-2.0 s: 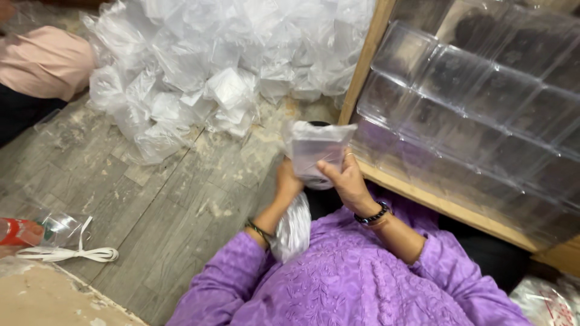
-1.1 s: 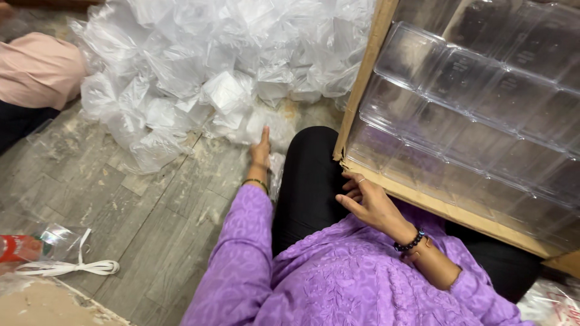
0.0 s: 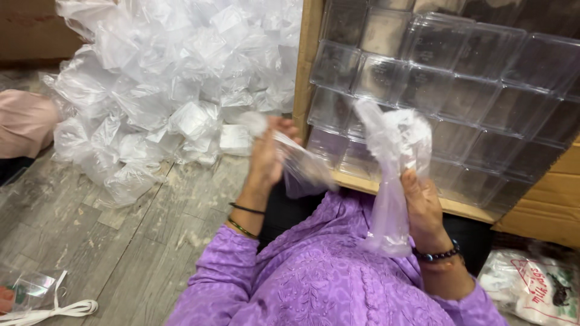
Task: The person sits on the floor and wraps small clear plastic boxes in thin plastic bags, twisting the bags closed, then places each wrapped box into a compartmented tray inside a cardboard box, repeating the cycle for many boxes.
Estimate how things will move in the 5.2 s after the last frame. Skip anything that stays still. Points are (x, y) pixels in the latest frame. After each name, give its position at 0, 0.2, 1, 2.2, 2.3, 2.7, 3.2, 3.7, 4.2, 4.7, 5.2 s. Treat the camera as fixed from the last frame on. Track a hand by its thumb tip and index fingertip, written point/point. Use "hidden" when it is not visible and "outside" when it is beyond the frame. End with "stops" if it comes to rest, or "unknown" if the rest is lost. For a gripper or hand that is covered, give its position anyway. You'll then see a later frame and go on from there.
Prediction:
bunch of thin plastic bags: (297, 163) (296, 162) (287, 160) (295, 163) (295, 162) (316, 129) (353, 44) (337, 96) (295, 180) (240, 172) hidden
thin clear plastic bag: (394, 168) (328, 167) (342, 181) (338, 178) (337, 179) (338, 185) (407, 57) (392, 113) (357, 202) (239, 132) (239, 127)
small clear plastic box: (385, 32) (385, 32) (385, 32) (385, 32) (385, 32) (385, 32) (427, 45) (406, 104) (359, 202) (238, 128) (239, 123)
left hand: (266, 121)/(280, 119) (321, 149)/(334, 138) (345, 150)/(346, 155) (347, 159)/(345, 154) (346, 153)/(345, 155) (334, 135)/(344, 141) (431, 16)/(430, 15) (396, 67)/(397, 65) (339, 178)/(350, 173) (231, 115)/(231, 134) (262, 125)/(279, 108)
right hand: (405, 176)/(384, 167) (340, 170)/(340, 149) (358, 150)/(357, 146) (369, 153)/(364, 157) (371, 153)/(366, 156) (404, 147)/(401, 147) (460, 10)/(464, 10) (436, 83)/(431, 81) (347, 139)/(345, 141) (328, 163)/(329, 162) (292, 162)/(292, 156)

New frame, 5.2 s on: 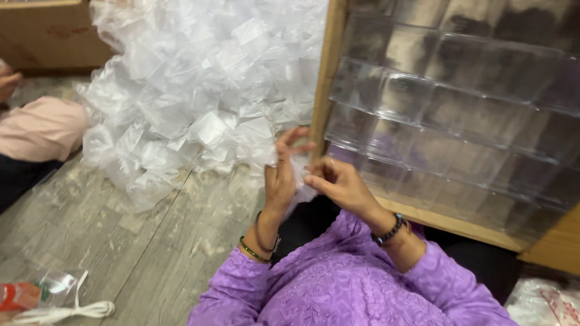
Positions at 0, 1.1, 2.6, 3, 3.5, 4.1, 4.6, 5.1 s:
bunch of thin plastic bags: hidden (304, 154) (317, 64) (251, 177) (273, 203) (258, 164) (288, 166) (298, 172)
thin clear plastic bag: (299, 179) (352, 175) (354, 110) (287, 216) (294, 236) (254, 123) (254, 113) (254, 113)
small clear plastic box: (355, 83) (355, 83) (356, 99) (288, 201) (299, 224) (254, 123) (256, 110) (256, 110)
thin clear plastic bag: hidden hidden hidden hidden hidden hidden (298, 167) (346, 168)
left hand: (278, 143)/(296, 125) (354, 167)/(354, 166) (340, 60)/(336, 68) (264, 182)/(275, 171) (287, 205)/(293, 215) (256, 111)/(246, 128) (264, 127)/(290, 115) (361, 161)/(361, 155)
right hand: (307, 179)/(306, 173) (389, 171)/(385, 168) (390, 61)/(384, 70) (310, 177)/(310, 182) (313, 200)/(308, 198) (314, 204)/(312, 198) (300, 174)/(302, 163) (373, 166)/(372, 161)

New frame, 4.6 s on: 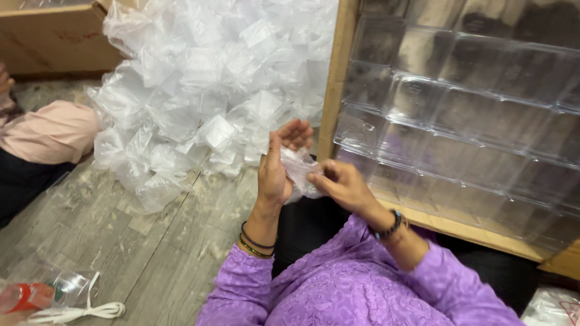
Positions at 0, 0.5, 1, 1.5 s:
bunch of thin plastic bags: (295, 172) (305, 178) (315, 191) (285, 175)
thin clear plastic bag: (305, 172) (354, 174) (360, 189) (350, 167)
left hand: (271, 132)/(297, 120) (370, 168)/(370, 161) (369, 175)/(372, 189) (345, 143)/(348, 144)
right hand: (307, 179)/(309, 168) (382, 173)/(381, 168) (393, 182)/(390, 189) (388, 157)/(390, 159)

